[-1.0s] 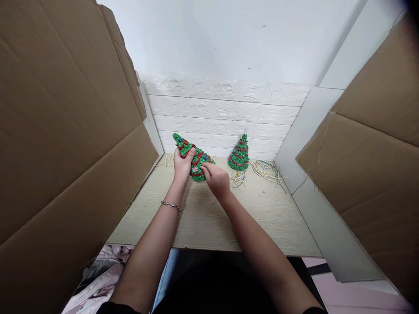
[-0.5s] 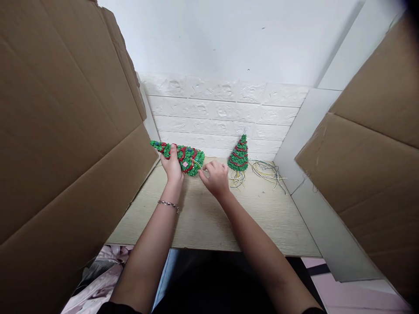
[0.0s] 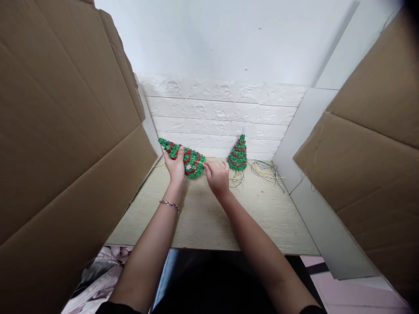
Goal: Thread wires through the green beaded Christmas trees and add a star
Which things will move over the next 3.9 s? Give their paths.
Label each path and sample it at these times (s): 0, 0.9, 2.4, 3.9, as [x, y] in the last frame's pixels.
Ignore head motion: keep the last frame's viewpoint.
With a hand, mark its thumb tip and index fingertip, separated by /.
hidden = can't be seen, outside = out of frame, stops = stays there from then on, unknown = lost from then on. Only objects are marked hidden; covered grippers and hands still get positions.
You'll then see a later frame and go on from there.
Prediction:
green beaded Christmas tree with red garland: [187, 160] [181, 158] [192, 161] [196, 162]
left hand: [183, 147]/[176, 148] [176, 145]/[170, 148] [192, 148]/[183, 148] [200, 153]/[192, 150]
right hand: [204, 165]/[202, 165] [209, 164]/[207, 163] [211, 163]/[209, 158] [201, 167]/[205, 168]

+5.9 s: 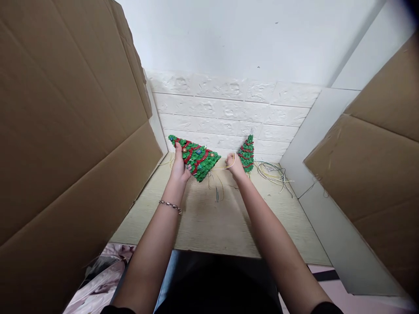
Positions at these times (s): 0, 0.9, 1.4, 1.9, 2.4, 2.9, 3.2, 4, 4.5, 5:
green beaded Christmas tree with red garland: [195, 158] [207, 169] [208, 171] [203, 166] [192, 159] stops
thin yellow wire: [227, 166] [224, 166] [222, 167] [231, 166] [235, 158] [227, 160] [228, 160] [230, 160] [233, 161] [235, 163]
left hand: [178, 140]/[193, 147] [197, 146]/[210, 151] [205, 155]/[211, 153] [198, 150]/[198, 155] [184, 143]/[183, 148] [193, 147]/[188, 147] [200, 153]/[193, 147] [189, 143]/[186, 148] stops
right hand: [227, 152]/[224, 156] [232, 152]/[216, 164] [218, 166]/[218, 168] [230, 154]/[230, 157] [233, 151]/[232, 151] [224, 157]/[223, 157] [225, 157]/[226, 157] [222, 158]/[222, 160] [225, 157]/[224, 160] [222, 158]/[222, 160]

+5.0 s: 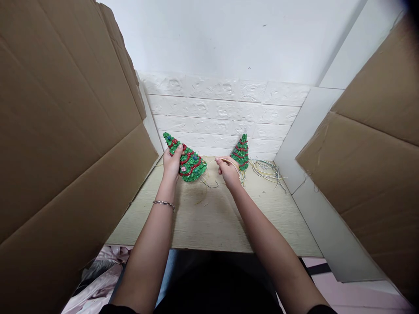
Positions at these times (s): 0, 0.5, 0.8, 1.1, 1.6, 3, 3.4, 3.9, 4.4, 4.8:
thin yellow wire: [228, 162] [227, 166] [227, 167] [226, 170] [224, 172] [224, 165] [223, 168] [224, 167] [221, 177] [228, 173]
left hand: [182, 144]/[180, 149] [184, 145]/[181, 148] [183, 145]/[181, 149] [182, 145]/[181, 149] [184, 145]/[181, 149] [179, 145]/[180, 151] [174, 144]/[175, 151] [185, 146]/[183, 152] stops
right hand: [216, 158]/[216, 160] [214, 159]/[213, 161] [213, 160]/[212, 161] [213, 161]/[210, 163] [211, 163]/[209, 164] [211, 160]/[211, 162] [208, 163]/[209, 164] [212, 161]/[210, 163] [204, 168]/[203, 168] [224, 160]/[220, 148]

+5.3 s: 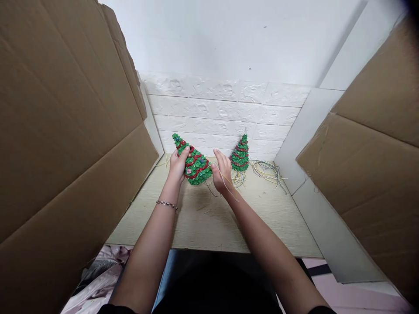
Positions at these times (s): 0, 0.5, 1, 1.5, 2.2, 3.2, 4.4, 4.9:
green beaded Christmas tree with red garland: [195, 163] [194, 163] [192, 162] [183, 156] [191, 159] [192, 161] stops
thin yellow wire: [222, 178] [221, 179] [216, 180] [218, 168] [221, 160] [215, 159] stops
left hand: [190, 146]/[189, 152] [189, 146]/[186, 152] [185, 145]/[184, 151] [169, 142]/[170, 149] [180, 143]/[180, 150] [182, 144]/[182, 152] [185, 145]/[183, 152] [186, 145]/[186, 150]
right hand: [213, 164]/[212, 151] [211, 164]/[207, 169] [200, 173]/[205, 155] [210, 163]/[217, 151] [219, 156]/[218, 161] [214, 158]/[215, 161] [215, 158]/[216, 158] [212, 161]/[207, 160]

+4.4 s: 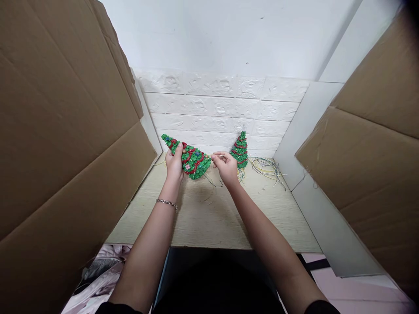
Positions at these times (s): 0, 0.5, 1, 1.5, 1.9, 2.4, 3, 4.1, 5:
green beaded Christmas tree with red garland: [191, 160] [191, 160] [190, 160] [188, 159] [191, 160] [187, 159] [186, 162] [186, 165] [169, 157]
thin yellow wire: [212, 157] [211, 159] [209, 157] [209, 159] [209, 159] [211, 160] [209, 166] [199, 182] [195, 169]
left hand: [182, 143]/[181, 150] [183, 143]/[183, 148] [181, 142]/[180, 150] [181, 143]/[180, 151] [182, 142]/[182, 148] [174, 142]/[178, 149] [178, 145]/[179, 144] [179, 148]/[178, 146] [142, 140]/[154, 144]
right hand: [212, 155]/[214, 155] [210, 159]/[205, 158] [204, 164]/[205, 152] [207, 162]/[203, 160] [206, 161]/[207, 155] [212, 160]/[206, 157] [206, 171]/[202, 166] [193, 180]/[199, 170] [216, 152]/[212, 154]

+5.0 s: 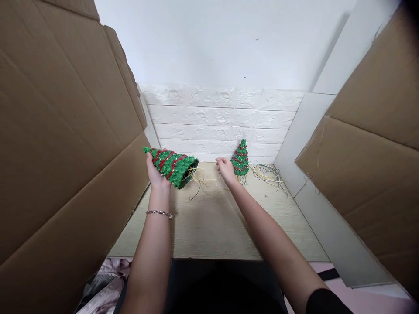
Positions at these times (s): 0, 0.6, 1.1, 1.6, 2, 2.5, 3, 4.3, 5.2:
green beaded Christmas tree with red garland: [174, 166] [174, 169] [174, 169] [178, 171] [184, 177] [186, 177] [186, 171] stops
thin yellow wire: [198, 177] [182, 208] [183, 213] [190, 214] [177, 231] [177, 231] [203, 207] [200, 200] [202, 200]
thin yellow wire: hidden hidden [203, 154] [213, 164] [198, 176] [197, 176] [227, 156] [223, 174] [220, 185]
left hand: [148, 151]/[159, 154] [149, 152]/[161, 153] [151, 152]/[162, 155] [161, 152]/[168, 156] [178, 156]/[186, 158] [179, 156]/[185, 157] [177, 152]/[179, 157] [177, 152]/[173, 153] [182, 152]/[178, 153]
right hand: [218, 160]/[214, 161] [185, 172]/[185, 174] [203, 152]/[199, 153] [214, 162]/[212, 161] [202, 179]/[200, 178] [208, 174]/[206, 178] [229, 163]/[224, 166] [206, 174]/[204, 172] [205, 176]/[201, 179]

